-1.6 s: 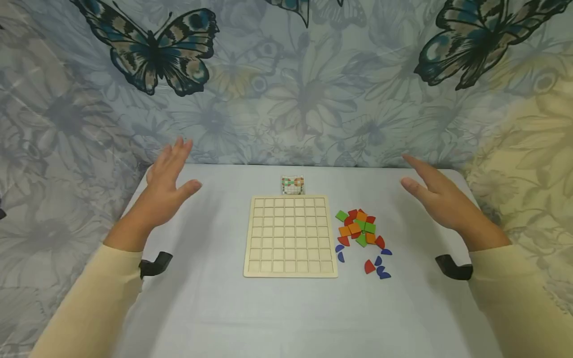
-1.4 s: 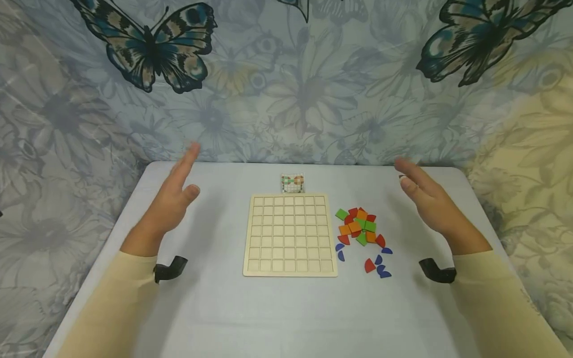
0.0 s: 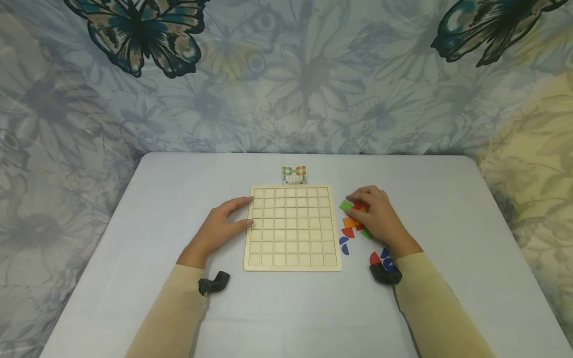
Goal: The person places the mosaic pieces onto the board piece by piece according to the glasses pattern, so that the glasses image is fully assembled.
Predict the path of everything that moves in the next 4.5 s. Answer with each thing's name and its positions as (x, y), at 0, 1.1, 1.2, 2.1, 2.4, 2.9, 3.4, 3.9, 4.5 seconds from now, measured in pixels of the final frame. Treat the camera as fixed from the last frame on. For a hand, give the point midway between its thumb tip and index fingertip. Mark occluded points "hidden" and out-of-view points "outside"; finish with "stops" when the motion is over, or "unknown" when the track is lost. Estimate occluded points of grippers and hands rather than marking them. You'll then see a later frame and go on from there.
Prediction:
green square tile: (346, 206) (346, 205) (345, 205) (349, 196) (338, 198) (310, 200) (273, 203) stops
right hand: (355, 205) (356, 206) (357, 205) (360, 194) (349, 195) (321, 197) (281, 200) stops

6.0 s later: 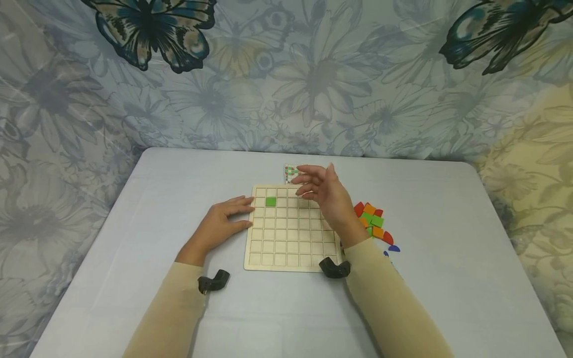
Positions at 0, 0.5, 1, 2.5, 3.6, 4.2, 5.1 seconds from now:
red quarter-circle tile: (359, 208) (359, 208) (359, 208) (362, 205) (348, 202) (356, 197) (327, 197)
right hand: (319, 167) (357, 172) (393, 171) (369, 206) (358, 204) (360, 199) (336, 195)

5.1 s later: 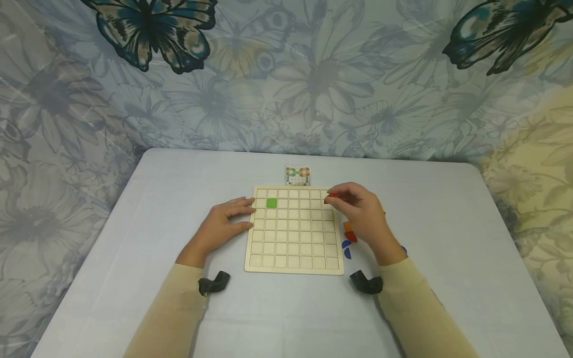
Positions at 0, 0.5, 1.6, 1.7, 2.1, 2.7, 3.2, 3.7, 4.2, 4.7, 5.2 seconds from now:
red quarter-circle tile: (329, 199) (301, 197) (265, 202) stops
right hand: (337, 197) (308, 191) (272, 196) (271, 196) (269, 199) (269, 198) (268, 201) (266, 193) (281, 169) (319, 165) (374, 171)

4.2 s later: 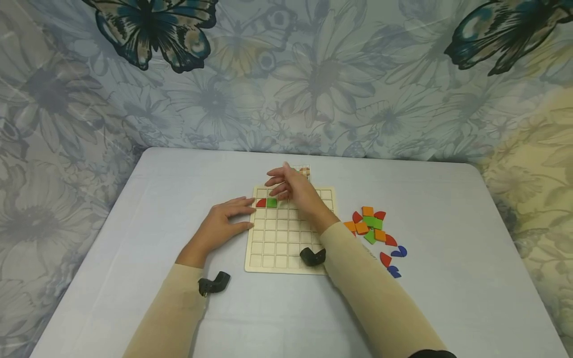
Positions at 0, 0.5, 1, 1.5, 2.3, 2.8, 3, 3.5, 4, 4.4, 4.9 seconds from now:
red quarter-circle tile: (380, 215) (380, 215) (380, 215) (380, 215) (380, 215) (382, 213) (384, 214) (384, 210) (374, 204) (355, 202) (320, 200)
right hand: (282, 170) (320, 165) (375, 172) (410, 185) (388, 206) (390, 215) (390, 216) (393, 210) (383, 204) (364, 200) (328, 199)

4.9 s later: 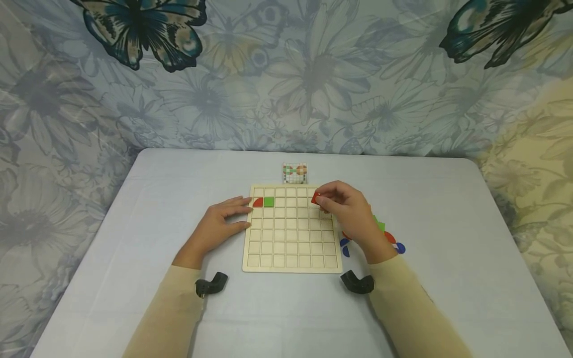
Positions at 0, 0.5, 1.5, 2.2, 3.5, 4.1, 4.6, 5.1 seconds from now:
red quarter-circle tile: (316, 198) (290, 197) (279, 202) stops
right hand: (324, 197) (298, 196) (287, 199) (286, 191) (386, 179) (377, 197) (374, 205) (378, 199)

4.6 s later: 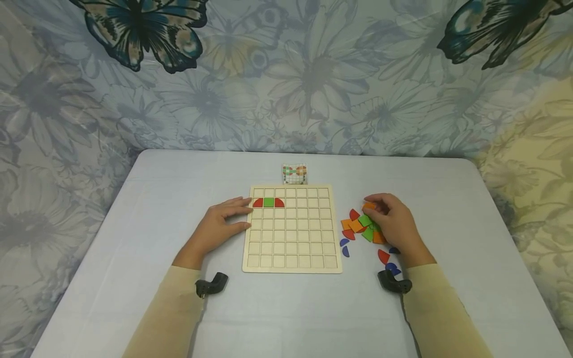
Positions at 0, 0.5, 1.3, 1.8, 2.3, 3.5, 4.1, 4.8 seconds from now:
orange square tile: (370, 206) (367, 203) (330, 211) (296, 213) (267, 213) (257, 212) stops
right hand: (373, 205) (378, 199) (339, 210) (305, 212) (276, 211) (266, 207) (263, 207) (282, 186)

